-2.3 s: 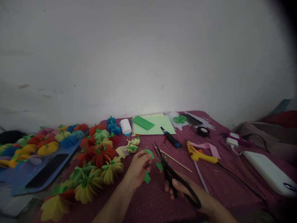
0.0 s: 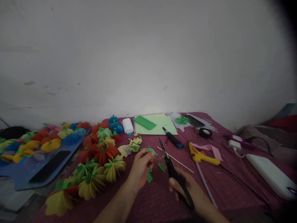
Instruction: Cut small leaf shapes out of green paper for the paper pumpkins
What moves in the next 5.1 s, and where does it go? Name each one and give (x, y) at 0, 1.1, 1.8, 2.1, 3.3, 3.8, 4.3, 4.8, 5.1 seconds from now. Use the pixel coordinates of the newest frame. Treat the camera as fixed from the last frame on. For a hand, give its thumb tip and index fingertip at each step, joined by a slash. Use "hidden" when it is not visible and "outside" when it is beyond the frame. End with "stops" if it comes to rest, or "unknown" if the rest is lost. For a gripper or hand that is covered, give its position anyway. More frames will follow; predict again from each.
black-handled scissors: (171, 170) (174, 150) (171, 156) (176, 154) (171, 152) (173, 148) (193, 160) (187, 160) (182, 156)
green paper leaf: (152, 152) (160, 156) (159, 159) (162, 161) stops
small folded green paper strip: hidden hidden hidden hidden (146, 166) (146, 166) (147, 166) (153, 153) (166, 161)
left hand: (156, 153)/(151, 157) (159, 156)/(162, 157) (161, 159)/(160, 161) (163, 159)/(161, 164) (146, 145)/(147, 151) (143, 166)/(144, 161) (141, 168)/(143, 167) (151, 157)/(149, 165) (164, 162)/(164, 170)
right hand: (168, 177)/(164, 169) (164, 159)/(168, 151) (164, 164)/(167, 151) (166, 165)/(170, 153) (166, 159)/(166, 153) (172, 155)/(172, 148) (182, 168)/(184, 159) (175, 167)/(176, 158) (172, 163)/(173, 150)

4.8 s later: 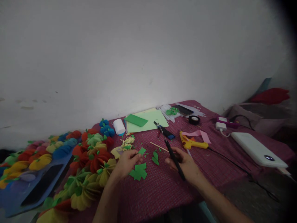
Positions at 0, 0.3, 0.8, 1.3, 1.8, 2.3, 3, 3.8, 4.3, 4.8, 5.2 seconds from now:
black-handled scissors: (171, 152) (165, 149) (166, 144) stops
small folded green paper strip: (142, 151) (152, 157) (143, 148) (152, 155) (153, 156) (155, 160) (153, 159) (156, 160) (157, 161) (158, 161) (160, 170)
left hand: (142, 154)/(141, 162) (152, 158)/(154, 165) (144, 150)/(141, 150) (150, 156)/(149, 159) (151, 156)/(151, 156) (154, 160)/(153, 160) (155, 161)/(152, 157) (153, 162)/(153, 162) (153, 162)/(153, 163) (144, 156)/(144, 163) (161, 163)/(161, 178)
right hand: (165, 160)/(166, 151) (160, 157)/(161, 144) (171, 150)/(171, 144) (158, 152)/(157, 150) (155, 155)/(155, 156) (156, 159)/(157, 159) (160, 160)/(159, 162) (159, 162)/(158, 163) (160, 163)/(158, 164) (162, 157)/(162, 163) (161, 166)/(160, 173)

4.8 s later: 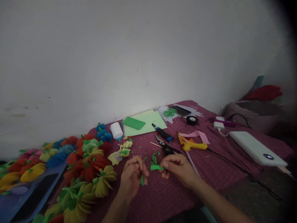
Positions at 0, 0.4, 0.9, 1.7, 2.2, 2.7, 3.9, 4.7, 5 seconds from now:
small folded green paper strip: (156, 168) (159, 177) (159, 167) (158, 173) (160, 169) (157, 169) (156, 173) (148, 162) (144, 161)
left hand: (141, 163)/(142, 169) (159, 168)/(161, 185) (157, 166)/(156, 183) (159, 167)/(162, 182) (159, 168)/(161, 177) (158, 165)/(160, 175) (157, 167)/(156, 172) (147, 158)/(147, 162) (145, 157)/(143, 158)
right hand: (161, 163)/(161, 169) (160, 172)/(160, 179) (166, 160)/(163, 161) (161, 166)/(162, 170) (164, 161)/(164, 166) (157, 161)/(159, 169) (156, 163)/(157, 169) (172, 155)/(169, 150) (172, 154)/(171, 149)

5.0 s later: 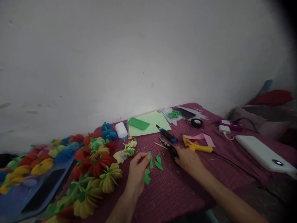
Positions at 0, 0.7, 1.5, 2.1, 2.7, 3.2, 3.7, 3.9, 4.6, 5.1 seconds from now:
black-handled scissors: (171, 150) (169, 159) (166, 177) (166, 170) (156, 157) (156, 157) (159, 156) (160, 155) (159, 154) (152, 157)
left hand: (151, 156)/(149, 157) (147, 154)/(145, 157) (146, 154)/(146, 158) (146, 154)/(146, 158) (148, 155)/(147, 157) (149, 154)/(149, 158) (152, 157)/(152, 162) (154, 159)/(152, 163) (153, 156)/(153, 156) (153, 157)/(155, 159)

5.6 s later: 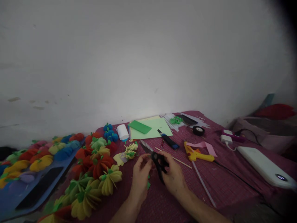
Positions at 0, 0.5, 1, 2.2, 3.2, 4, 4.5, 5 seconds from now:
black-handled scissors: (157, 160) (164, 159) (173, 155) (169, 158) (170, 156) (171, 156) stops
small folded green paper strip: (152, 159) (151, 159) (162, 167) (164, 173) (160, 169) (164, 171) (165, 171) (162, 170)
left hand: (153, 159)/(153, 157) (157, 161)/(158, 165) (162, 166)/(160, 162) (166, 170)/(163, 171) (160, 165)/(161, 173) (160, 162)/(161, 169) (165, 167)/(165, 173) (165, 167)/(166, 173)
right hand: (160, 164)/(157, 154) (160, 164)/(162, 154) (166, 164)/(168, 156) (165, 166)/(164, 155) (163, 165)/(165, 156) (166, 165)/(167, 155) (167, 163)/(166, 154) (165, 161)/(166, 152)

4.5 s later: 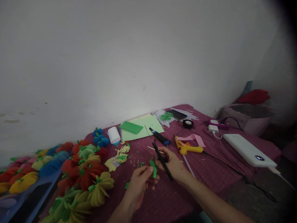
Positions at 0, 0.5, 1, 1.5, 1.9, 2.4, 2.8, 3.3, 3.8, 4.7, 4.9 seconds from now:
black-handled scissors: (160, 155) (161, 154) (156, 157) (159, 157) (154, 158) (153, 157) (151, 180) (146, 182) (147, 181) stops
small folded green paper strip: (155, 172) (152, 170) (155, 174) (145, 162) (143, 163) (142, 164) (128, 160) stops
left hand: (154, 167)/(156, 173) (155, 167)/(157, 173) (154, 169)/(155, 175) (148, 163)/(147, 168) (148, 164)/(147, 169) (148, 165)/(146, 168) (132, 159)/(130, 162) stops
right hand: (156, 163)/(155, 153) (154, 161)/(156, 152) (152, 166)/(152, 154) (152, 166)/(155, 153) (147, 165)/(150, 152) (147, 165)/(149, 153) (148, 194)/(143, 176) (142, 197)/(139, 179) (143, 194)/(143, 189) (144, 194)/(144, 189) (146, 196)/(144, 187)

